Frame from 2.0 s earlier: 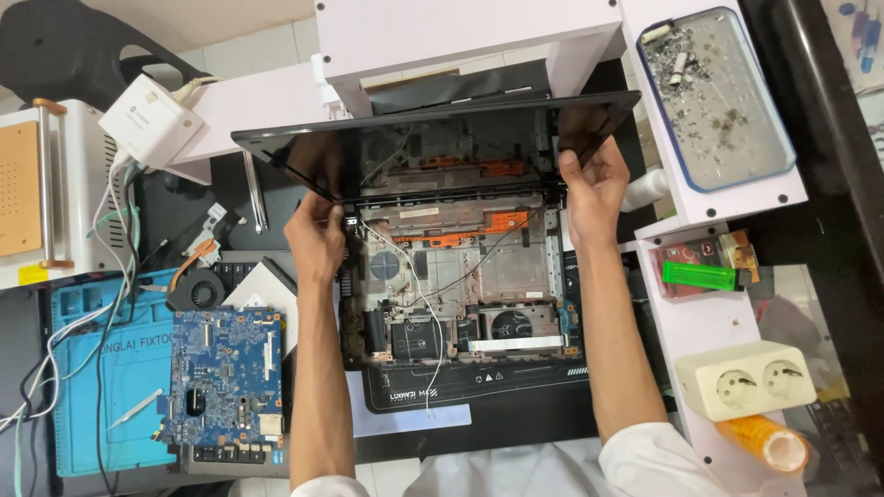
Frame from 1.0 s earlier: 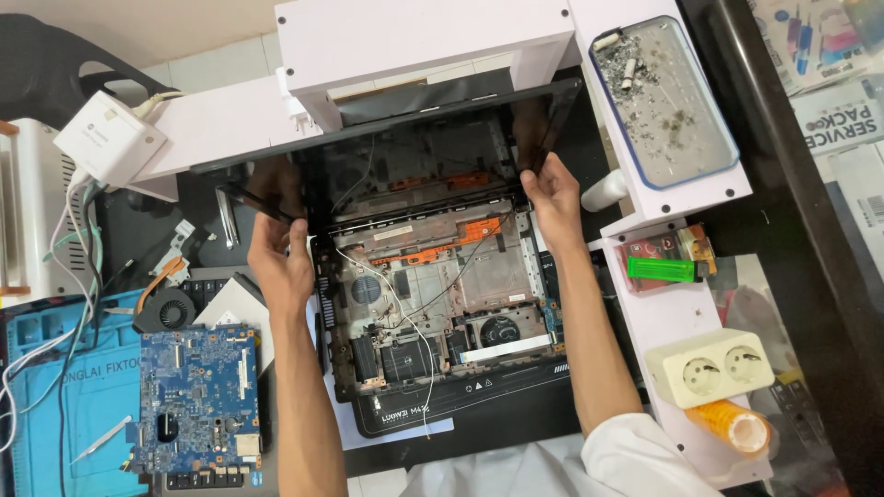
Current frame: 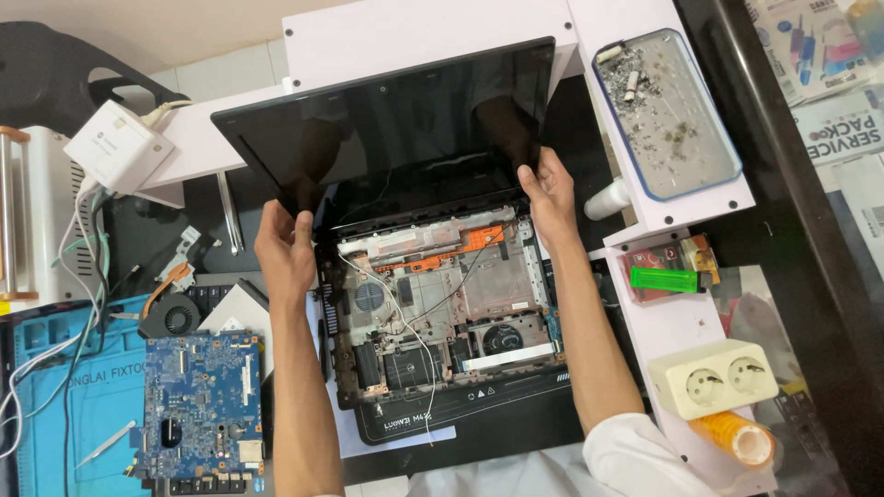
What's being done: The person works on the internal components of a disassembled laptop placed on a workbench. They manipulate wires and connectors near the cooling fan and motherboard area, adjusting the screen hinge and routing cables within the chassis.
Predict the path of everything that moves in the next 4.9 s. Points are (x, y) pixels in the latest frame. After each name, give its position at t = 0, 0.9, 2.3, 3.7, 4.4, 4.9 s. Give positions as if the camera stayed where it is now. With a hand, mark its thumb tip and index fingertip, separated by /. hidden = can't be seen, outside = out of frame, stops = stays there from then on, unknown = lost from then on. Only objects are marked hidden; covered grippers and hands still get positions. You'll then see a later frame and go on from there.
left hand: (308, 210)/(297, 214) (309, 236)/(300, 221) (311, 369)/(306, 372) (312, 368)/(314, 363) (316, 364)/(319, 359) (314, 362)/(316, 355)
right hand: (518, 167)/(520, 145) (520, 177)/(526, 150) (533, 291)/(532, 271) (552, 328)/(561, 297) (552, 338)/(563, 305) (550, 339)/(563, 306)

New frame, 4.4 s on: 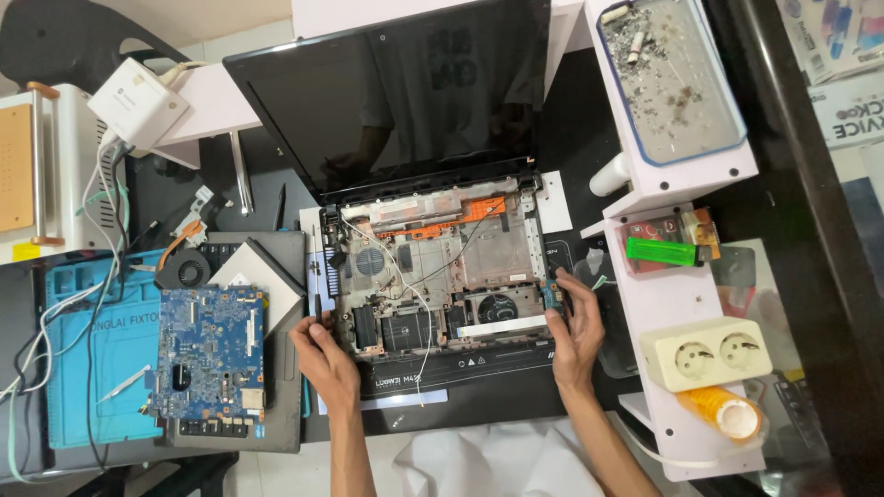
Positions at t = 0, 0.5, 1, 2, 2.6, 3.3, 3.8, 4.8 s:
black-handled screwdriver: (316, 290) (317, 291) (356, 292) (476, 220) (462, 243) (450, 231) (419, 231) (499, 176)
left hand: (315, 324)/(319, 320) (313, 322)/(316, 316) (334, 321)/(332, 315) (459, 228)/(460, 220) (417, 244)/(421, 237) (414, 231)/(412, 222) (388, 237)/(385, 233) (459, 188)/(468, 174)
right hand: (549, 312)/(561, 281) (547, 314)/(562, 282) (554, 295)/(566, 267) (548, 270)/(564, 244) (525, 250)/(529, 241) (507, 240)/(508, 229) (558, 115)/(564, 88) (529, 121)/(539, 93)

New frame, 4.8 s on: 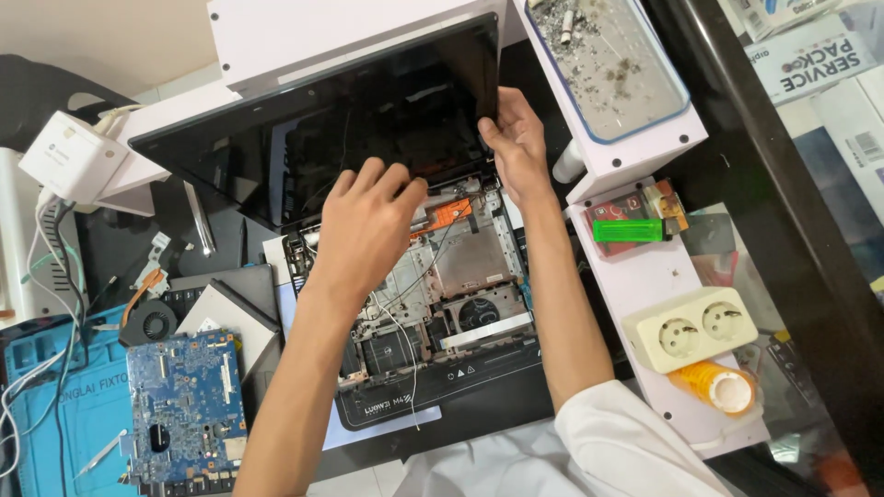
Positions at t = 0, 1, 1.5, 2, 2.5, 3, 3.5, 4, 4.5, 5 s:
black-handled screwdriver: (442, 189) (477, 159) hidden hidden hidden hidden hidden hidden hidden hidden
left hand: (408, 205)/(415, 189) (446, 177)/(448, 170) (459, 174)/(464, 166) (461, 168)/(467, 159) (472, 162)/(482, 142) (486, 159)/(486, 136) (479, 162)/(475, 146) (495, 164)/(492, 155) (493, 158)/(491, 143) (497, 169)/(494, 164)
right hand: (477, 123)/(483, 93) (474, 129)/(479, 100) (474, 130)/(479, 99) (475, 130)/(478, 103) (485, 131)/(483, 101) (493, 123)/(486, 101) (480, 127)/(481, 109) (491, 123)/(489, 103) (489, 126)/(486, 108) (497, 123)/(495, 99)

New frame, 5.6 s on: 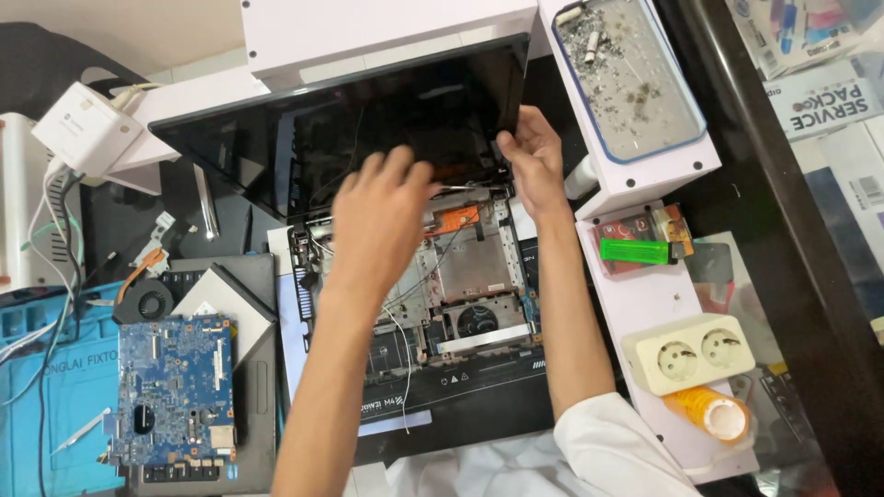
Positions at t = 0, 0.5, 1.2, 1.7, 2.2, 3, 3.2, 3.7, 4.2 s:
black-handled screwdriver: (453, 188) (255, 213) (269, 222) (339, 242) (421, 289) (485, 233) (489, 237) (432, 267) (430, 279)
left hand: (433, 186)/(420, 181) (255, 264)/(258, 238) (263, 268)/(290, 278) (307, 284)/(317, 274) (385, 308)/(392, 316) (473, 239)/(464, 240) (483, 245)/(473, 243) (395, 280)/(396, 287) (390, 291)/(396, 301)
right hand: (497, 135)/(502, 114) (497, 132)/(503, 107) (495, 130)/(503, 106) (475, 233)/(482, 215) (452, 290)/(452, 264) (513, 254)/(515, 274) (514, 251)/(517, 271) (495, 255)/(511, 231) (475, 266)/(476, 245)

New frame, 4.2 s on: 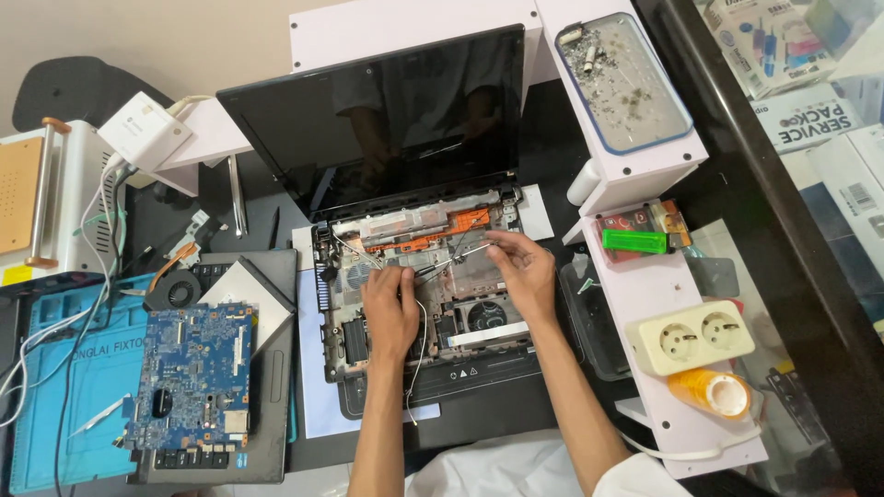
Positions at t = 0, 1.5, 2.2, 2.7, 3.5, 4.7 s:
black-handled screwdriver: (445, 262) (444, 261) (442, 261) (440, 245) hidden hidden
left hand: (408, 270)/(412, 282) (408, 265)/(406, 275) (407, 264)/(405, 272) (413, 249)/(404, 246) (482, 157)/(488, 153) (510, 145)/(503, 146)

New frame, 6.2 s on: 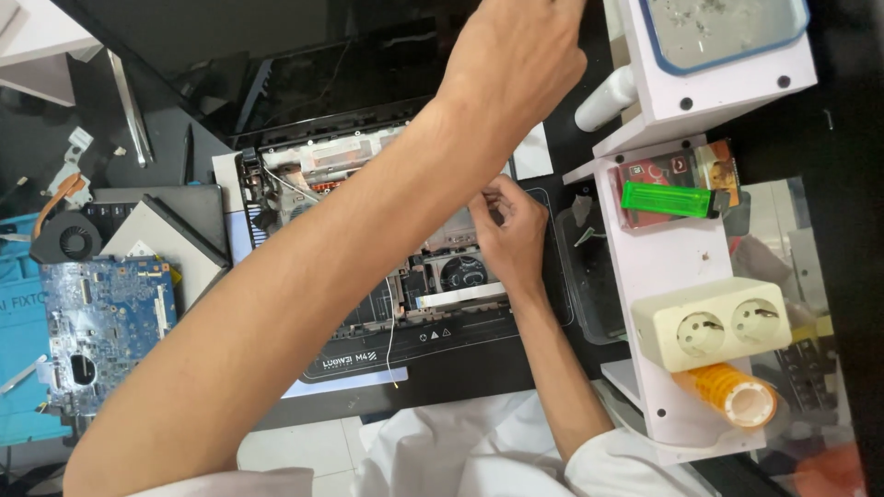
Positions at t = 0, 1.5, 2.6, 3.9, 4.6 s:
black-handled screwdriver: hidden hidden hidden (316, 237) (241, 325)
left hand: (508, 70)/(508, 71) (528, 66)/(533, 75) (466, 71)/(464, 79) (280, 286)/(279, 280) (243, 364)/(239, 371)
right hand: (471, 192)/(469, 188) (472, 194)/(474, 189) (472, 189)/(470, 179) (430, 230)/(427, 190) (434, 238)/(428, 196)

